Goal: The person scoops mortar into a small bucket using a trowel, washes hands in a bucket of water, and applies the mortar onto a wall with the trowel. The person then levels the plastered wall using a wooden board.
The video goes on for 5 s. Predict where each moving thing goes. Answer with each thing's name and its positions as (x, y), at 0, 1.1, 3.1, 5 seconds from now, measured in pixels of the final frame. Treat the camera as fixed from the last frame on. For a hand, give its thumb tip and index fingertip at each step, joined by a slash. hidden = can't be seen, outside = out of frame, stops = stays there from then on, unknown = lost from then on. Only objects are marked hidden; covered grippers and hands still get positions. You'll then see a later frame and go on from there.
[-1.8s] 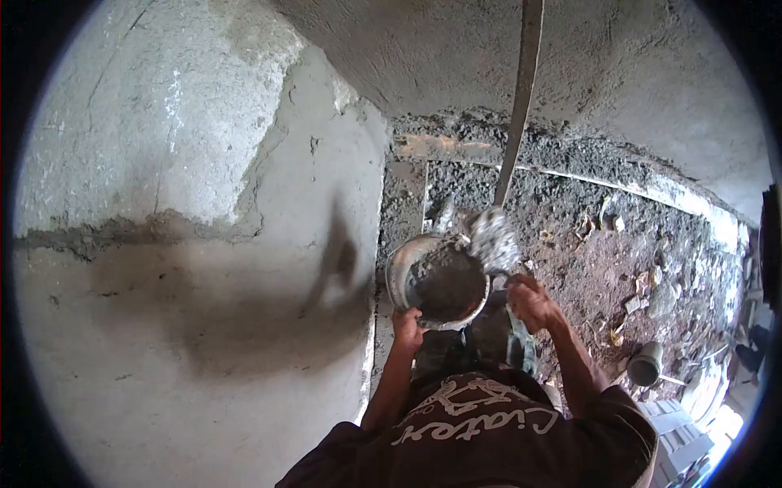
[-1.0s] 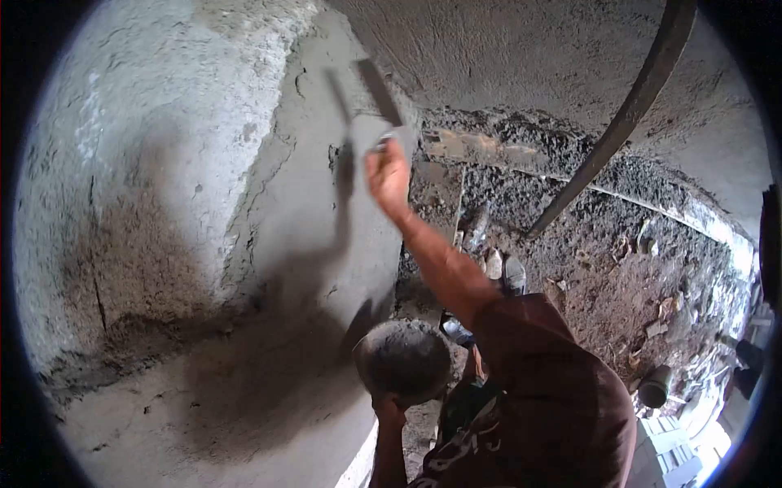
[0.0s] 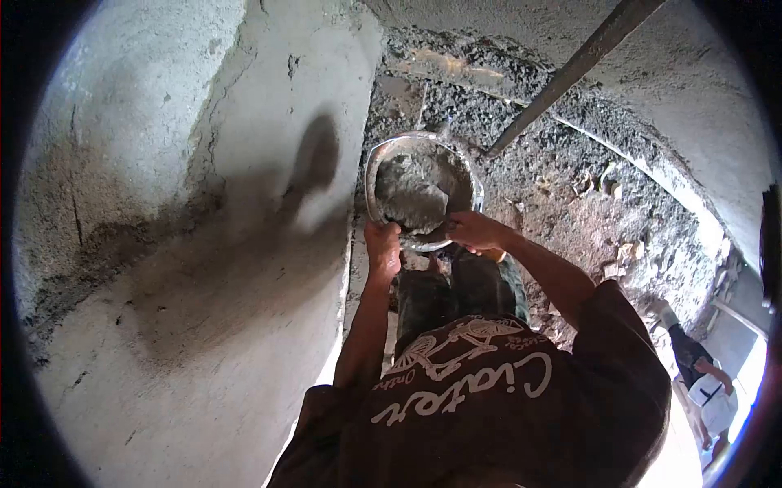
small mortar bucket: (423, 192) (367, 249) (380, 241) (367, 240)
trowel with wooden handle: (430, 210) outside (345, 12) outside
left hand: (397, 223)/(391, 212) (360, 274)/(349, 263) (371, 267)/(364, 258) (357, 263)/(348, 251)
right hand: (449, 231)/(449, 223) (340, 16)/(334, 24) (334, 46)/(333, 51) (305, 36)/(315, 41)

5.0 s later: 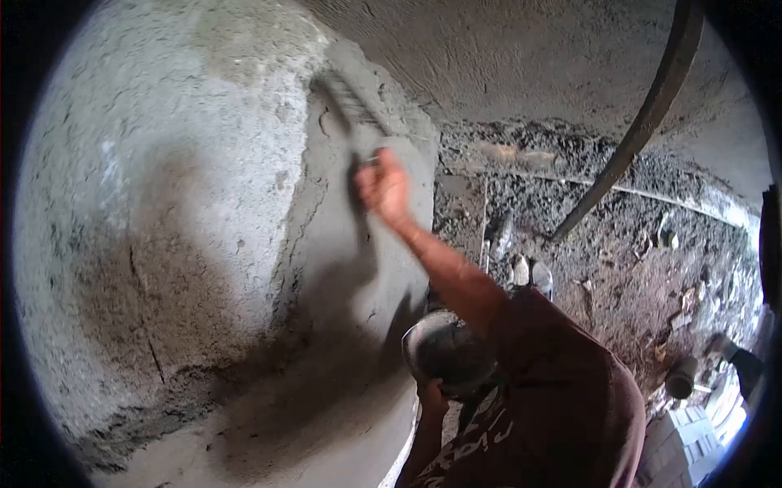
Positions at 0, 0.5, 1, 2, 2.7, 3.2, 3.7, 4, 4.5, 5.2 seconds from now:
small mortar bucket: (450, 354) (454, 346) (457, 343) (452, 339) (479, 318) (464, 297) (450, 337) (447, 343) (489, 313) (480, 310)
trowel with wooden handle: (367, 117) (452, 178) (426, 140) (409, 141) (473, 334) (495, 274) (423, 150) (409, 276) (484, 320) (494, 311)
left hand: (441, 376)/(432, 365) (445, 371)/(440, 361) (452, 368)/(447, 359) (443, 371)/(437, 358) (455, 344)/(448, 338) (448, 326)/(440, 319) (440, 362)/(435, 355) (445, 368)/(435, 355) (465, 342)/(457, 327) (460, 341)/(449, 328)
right hand: (376, 165)/(386, 170) (437, 197)/(438, 201) (414, 160)/(412, 165) (426, 188)/(435, 186) (495, 358)/(496, 352) (525, 322)/(523, 318) (420, 196)/(427, 192) (446, 318)/(452, 309) (506, 334)/(508, 331) (516, 339)/(518, 338)

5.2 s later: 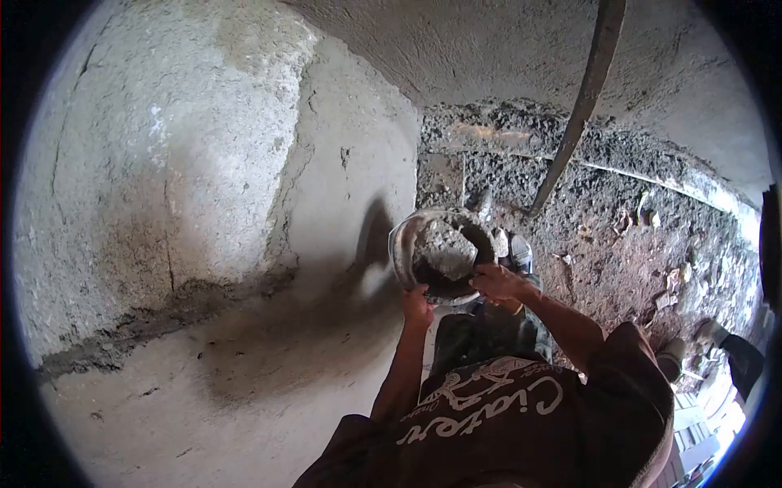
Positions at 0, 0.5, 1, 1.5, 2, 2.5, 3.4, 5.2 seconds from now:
small mortar bucket: (444, 256) (417, 288) (412, 313) (445, 279) (472, 247) (461, 255) (433, 311) (408, 364)
trowel with wooden handle: (453, 255) (636, 179) (372, 185) (444, 279) (478, 256) (514, 206) (442, 290) (334, 242)
left hand: (426, 283)/(417, 273) (401, 315)/(395, 300) (398, 334)/(392, 322) (428, 305)/(422, 298) (452, 276)/(442, 263) (444, 284)/(434, 276) (430, 335)/(423, 324) (412, 386)/(402, 376)
right hand: (474, 280)/(477, 281) (606, 216)/(599, 216) (391, 228)/(397, 221) (472, 283)/(475, 282) (504, 278)/(507, 278) (535, 248)/(526, 249) (470, 300)/(466, 291) (339, 286)/(340, 287)

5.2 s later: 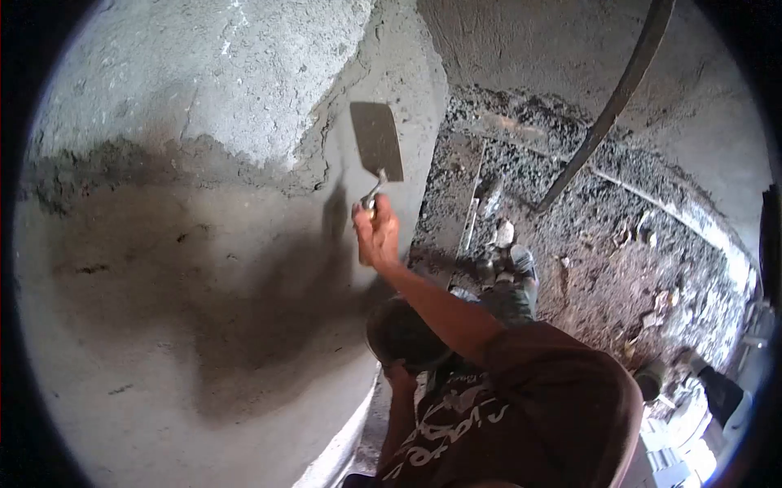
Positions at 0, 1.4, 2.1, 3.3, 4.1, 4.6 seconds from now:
small mortar bucket: (408, 333) (413, 314) (453, 300) (541, 280) (524, 301) (512, 304)
trowel with wooden handle: (379, 154) (407, 164) (445, 280) (536, 292) (531, 310) (517, 309)
left hand: (409, 359)/(400, 346) (400, 340)/(391, 328) (435, 325)/(418, 304) (516, 318)/(500, 298) (506, 331)/(495, 320) (500, 331)/(483, 315)
right hand: (372, 204)/(371, 209) (424, 208)/(431, 198) (482, 298)/(484, 294) (561, 294)/(557, 311) (552, 311)/(554, 311) (543, 314)/(548, 306)

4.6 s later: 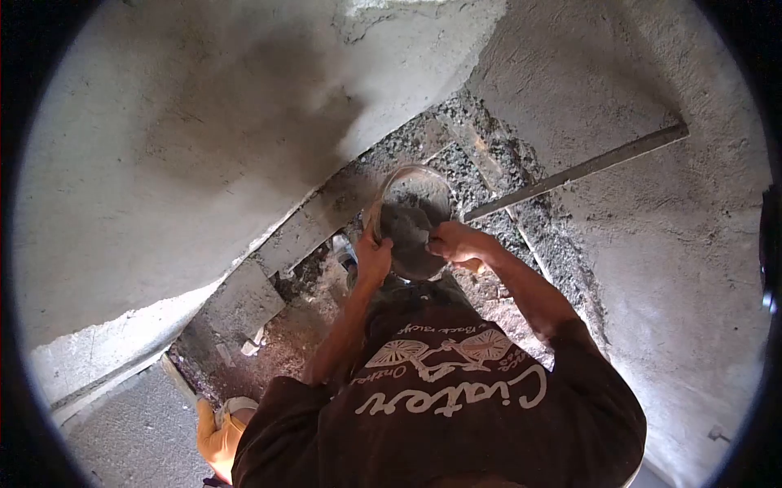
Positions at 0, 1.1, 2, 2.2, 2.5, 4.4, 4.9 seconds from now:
small mortar bucket: (411, 222) (438, 213) (395, 211) (362, 218) (293, 240) (313, 229) (257, 245)
trowel with wooden handle: (412, 231) (426, 235) (537, 220) (615, 272) (450, 129) (614, 289) (315, 143)
left hand: (388, 238)/(381, 218) (406, 232)/(401, 214) (368, 228)/(361, 204) (335, 234)/(329, 212) (272, 258)/(268, 239) (289, 253)/(292, 236) (245, 273)/(243, 252)
right hand: (431, 247)/(438, 246) (446, 253)/(445, 259) (527, 259)/(517, 253) (587, 279)/(582, 275) (432, 166)/(438, 168) (572, 273)/(573, 276) (293, 186)/(302, 183)

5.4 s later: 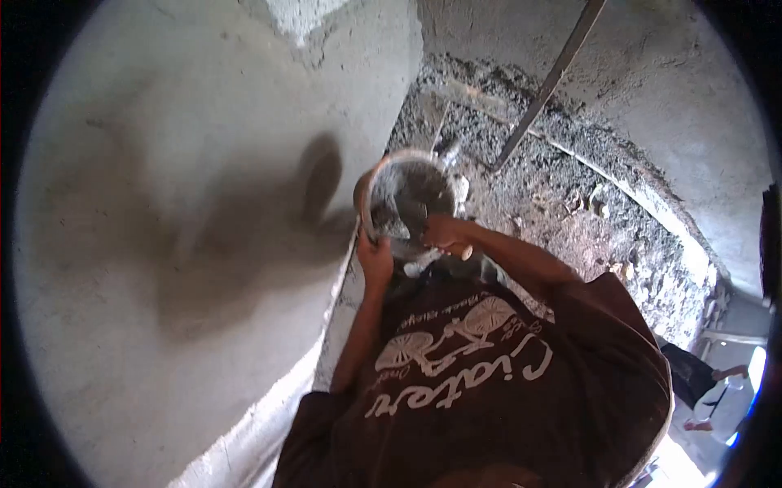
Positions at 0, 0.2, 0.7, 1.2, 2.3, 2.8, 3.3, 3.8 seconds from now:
small mortar bucket: (408, 203) (425, 189) (431, 166) (368, 260) (427, 190) (409, 198) (365, 262) (402, 215)
trowel with wooden handle: (414, 217) (427, 204) (485, 148) (644, 148) (427, 203) (548, 98) (372, 146) (399, 207)
left hand: (385, 235)/(374, 218) (399, 218)/(389, 201) (417, 195)/(401, 178) (363, 282)/(350, 270) (408, 221)/(393, 203) (399, 222)/(389, 215) (362, 281)/(352, 275) (386, 240)/(375, 226)
right hand: (427, 240)/(435, 241) (449, 227)/(453, 232) (507, 179)/(494, 179) (598, 141)/(603, 142) (453, 223)/(453, 224) (551, 131)/(544, 129) (404, 171)/(408, 166) (421, 236)/(426, 234)

